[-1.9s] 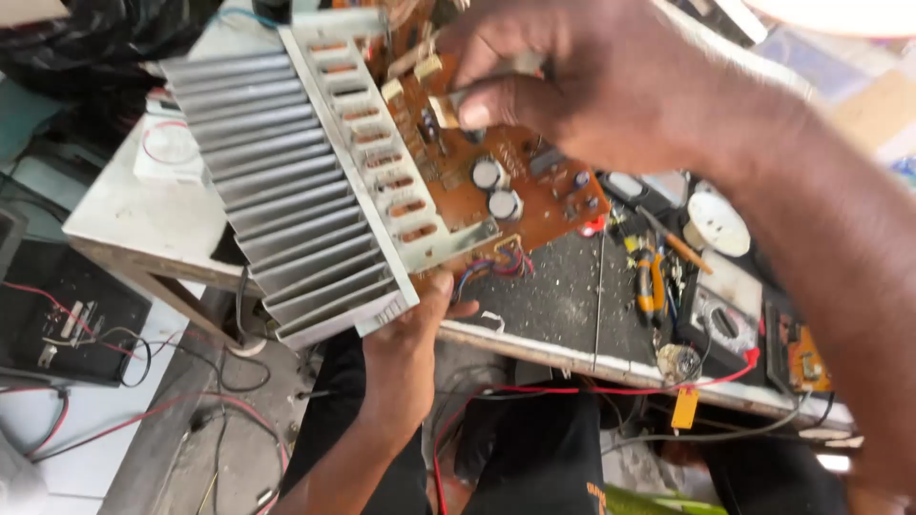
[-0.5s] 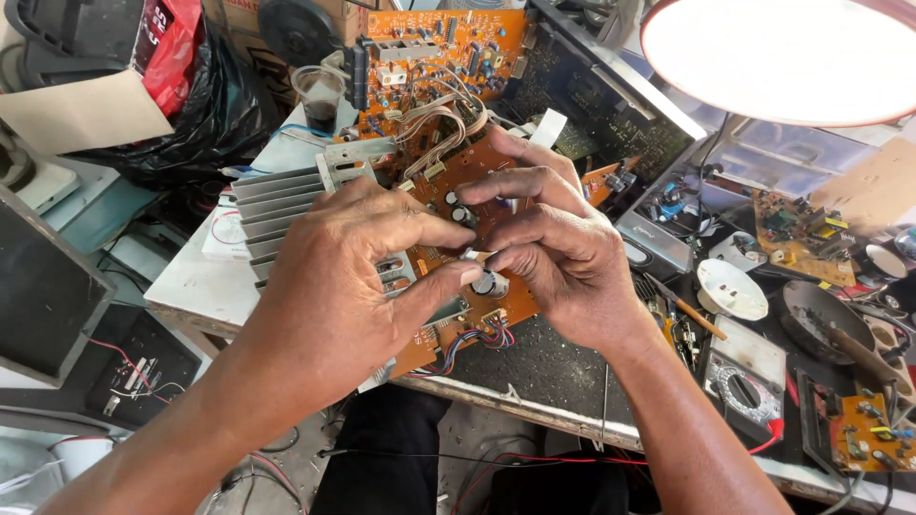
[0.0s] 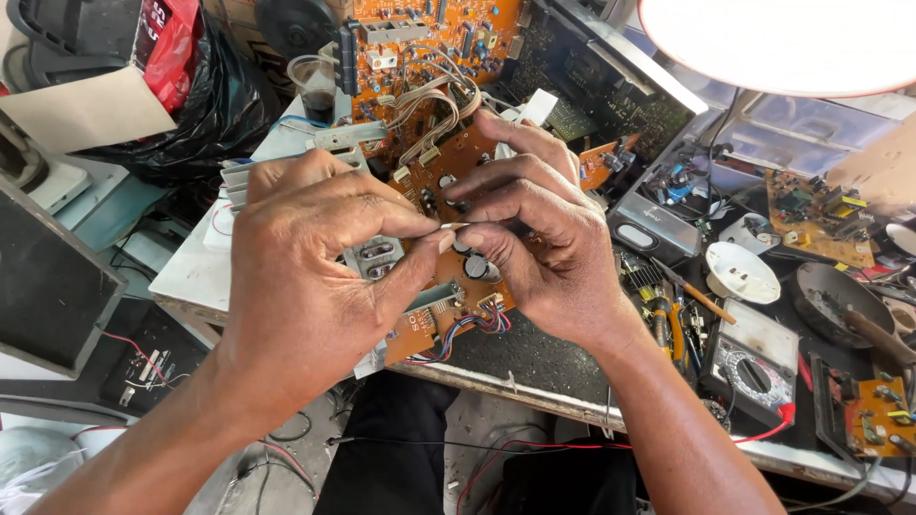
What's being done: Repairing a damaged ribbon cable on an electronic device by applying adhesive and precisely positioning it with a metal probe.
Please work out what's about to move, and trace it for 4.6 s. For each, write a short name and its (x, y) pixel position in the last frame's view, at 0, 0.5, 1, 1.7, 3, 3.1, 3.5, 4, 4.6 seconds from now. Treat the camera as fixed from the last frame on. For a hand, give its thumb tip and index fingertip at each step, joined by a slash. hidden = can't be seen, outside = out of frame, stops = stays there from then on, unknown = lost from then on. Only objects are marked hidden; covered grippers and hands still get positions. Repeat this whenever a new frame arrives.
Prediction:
white flat ribbon cable: (537, 110) (557, 134) (557, 146) (552, 161) (480, 133) (482, 137) (478, 155) (485, 165) (463, 179)
left hand: (449, 233)/(438, 239) (492, 319)/(474, 285) (498, 258)/(526, 233) (505, 181)/(510, 161) (461, 143)/(455, 144) (460, 142)/(456, 146) (449, 149)/(458, 162) (430, 170)/(434, 158) (434, 174)/(434, 185)
right hand: (465, 236)/(464, 235) (512, 252)/(506, 249) (526, 249)/(512, 246) (551, 157)/(540, 159) (495, 144)/(505, 145) (503, 144)/(514, 161) (499, 157)/(504, 183) (500, 169)/(490, 184) (477, 183)/(488, 211)

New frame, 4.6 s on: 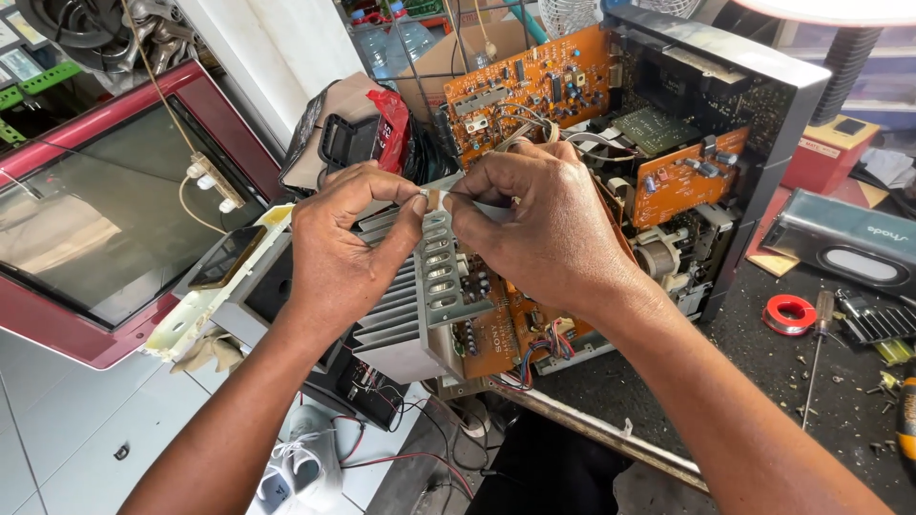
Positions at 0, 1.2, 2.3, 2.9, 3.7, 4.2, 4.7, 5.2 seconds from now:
white flat ribbon cable: (441, 199) (462, 221) (587, 337) (593, 283) (589, 267) (586, 265) (594, 261) (597, 257)
long thin screwdriver probe with clear handle: (816, 360) (816, 360) (816, 360) (816, 360) (786, 369) (821, 418) (832, 422) (783, 377)
left hand: (420, 198)/(418, 206) (432, 219)/(444, 230) (581, 350)/(593, 329) (586, 358)/(606, 355) (584, 353)/(609, 349) (578, 355)/(600, 339) (589, 356)/(608, 342) (595, 352)/(614, 350)
right hand: (449, 200)/(466, 222) (473, 224)/(479, 231) (615, 309)/(620, 334) (711, 333)/(707, 330) (795, 426)/(799, 411) (811, 449)/(837, 422) (806, 421)/(817, 395) (731, 378)/(755, 378)

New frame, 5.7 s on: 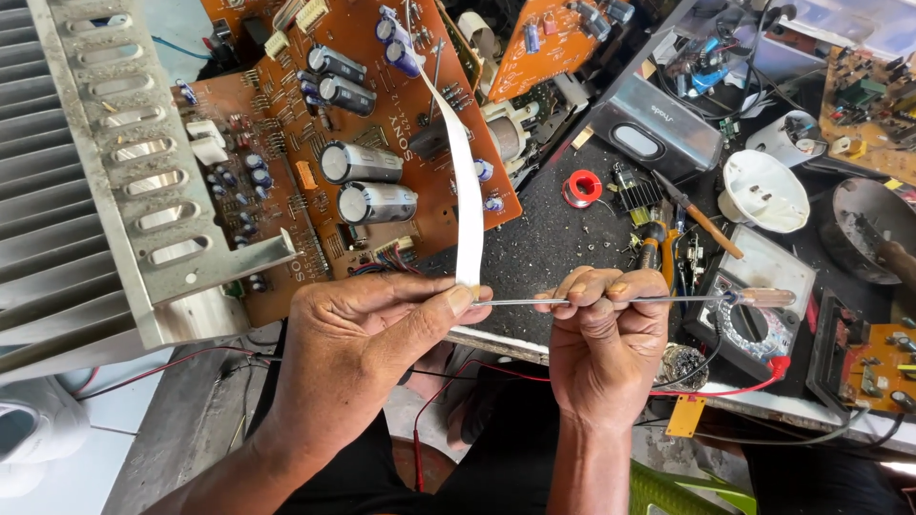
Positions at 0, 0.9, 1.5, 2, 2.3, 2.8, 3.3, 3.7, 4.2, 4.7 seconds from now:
white flat ribbon cable: (462, 160) (454, 139) stops
long thin screwdriver probe with clear handle: (640, 299) (648, 326) (650, 418) (621, 432) (615, 443) (595, 438) (634, 431) (624, 445) (654, 450) (657, 454)
left hand: (466, 303)/(483, 293) (495, 300)/(516, 284) (477, 295)/(501, 276) (474, 292)/(499, 278) (478, 297)/(495, 277) (478, 292)/(501, 280) (486, 291)/(504, 276) (483, 293)/(500, 277) stops
right hand: (592, 304)/(611, 301) (629, 327)/(634, 319) (599, 414)/(620, 382) (597, 405)/(575, 376) (562, 390)/(582, 394) (563, 381)/(572, 386) (600, 374)/(584, 355) (558, 367)/(561, 361) (554, 353)/(552, 344) (555, 352)/(543, 346)

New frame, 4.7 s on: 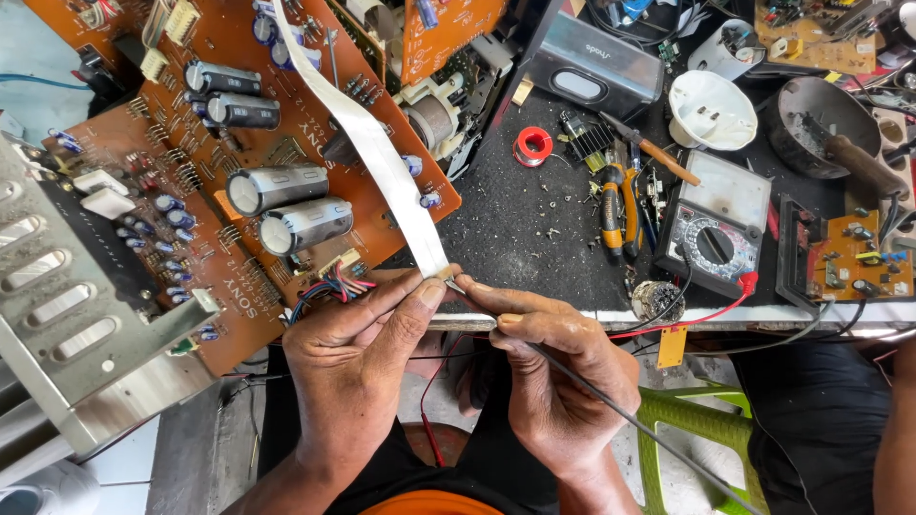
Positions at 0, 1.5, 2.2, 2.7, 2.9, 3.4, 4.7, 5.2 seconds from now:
long thin screwdriver probe with clear handle: (630, 418) (642, 402) (622, 408) (632, 399) (630, 398) (635, 398) (605, 247) (600, 279)
left hand: (440, 294)/(444, 271) (443, 292)/(453, 270) (446, 289)/(454, 271) (448, 288)/(462, 274) (447, 291)/(455, 273) (447, 291)/(461, 278) (442, 295)/(448, 276) (445, 291)/(457, 290)
right hand: (513, 341)/(502, 335) (534, 339)/(519, 339) (535, 343)/(507, 345) (550, 344)/(523, 340) (544, 340)/(518, 341) (553, 339)/(520, 338) (481, 285)/(454, 290) (515, 298)/(471, 293)

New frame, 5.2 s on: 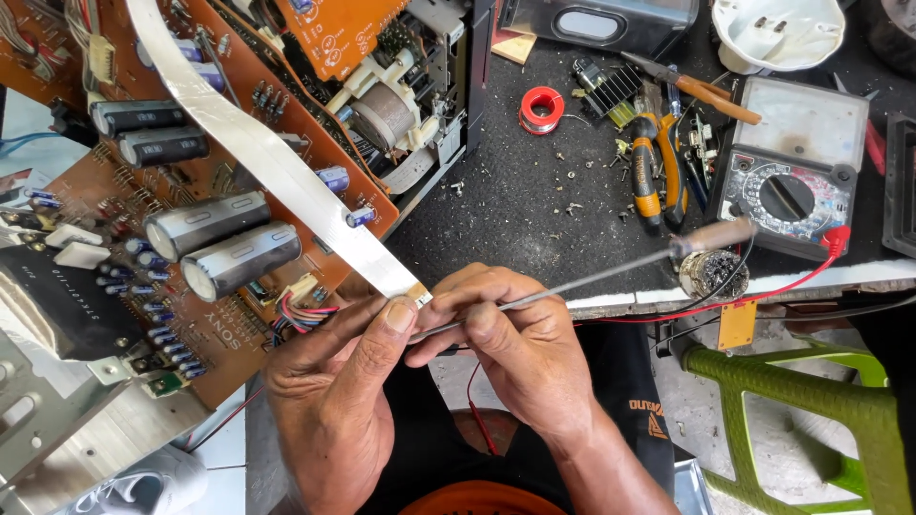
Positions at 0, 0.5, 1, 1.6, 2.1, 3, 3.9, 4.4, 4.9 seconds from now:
white flat ribbon cable: (262, 150) (265, 154) (271, 158) (274, 159) (272, 160) (271, 165) stops
long thin screwdriver probe with clear handle: (587, 280) (629, 370) (577, 417) (574, 415) (569, 411) (588, 398) (664, 366) (609, 431) (592, 427)
left hand: (401, 312)/(420, 306) (407, 308)/(409, 279) (412, 308)/(417, 297) (410, 308)/(417, 297) (410, 306)/(415, 298) (407, 310)/(416, 302) (406, 308)/(412, 291) stops
right hand: (476, 316)/(434, 309) (495, 343)/(517, 338) (463, 346)/(488, 352) (467, 343)/(492, 349) (462, 340)/(482, 345) (459, 333)/(483, 335) (499, 338)/(498, 322) (468, 352)/(465, 350) (464, 350)/(462, 348)

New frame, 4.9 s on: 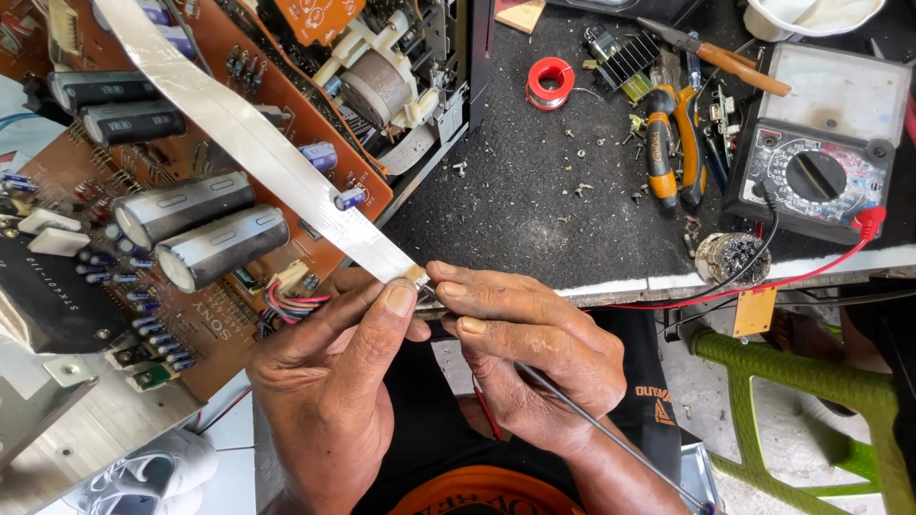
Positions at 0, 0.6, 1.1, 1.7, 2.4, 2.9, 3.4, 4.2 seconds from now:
long thin screwdriver probe with clear handle: (601, 426) (593, 430) (582, 432) (571, 433) (577, 435) (584, 437) (591, 437) (631, 423)
right hand: (462, 341)/(459, 339) (457, 337)/(453, 335) (453, 341)/(452, 336) (451, 344)/(452, 334) (458, 349)/(458, 340) (456, 343)/(459, 337) (457, 336)/(452, 329) (471, 320)/(468, 323)

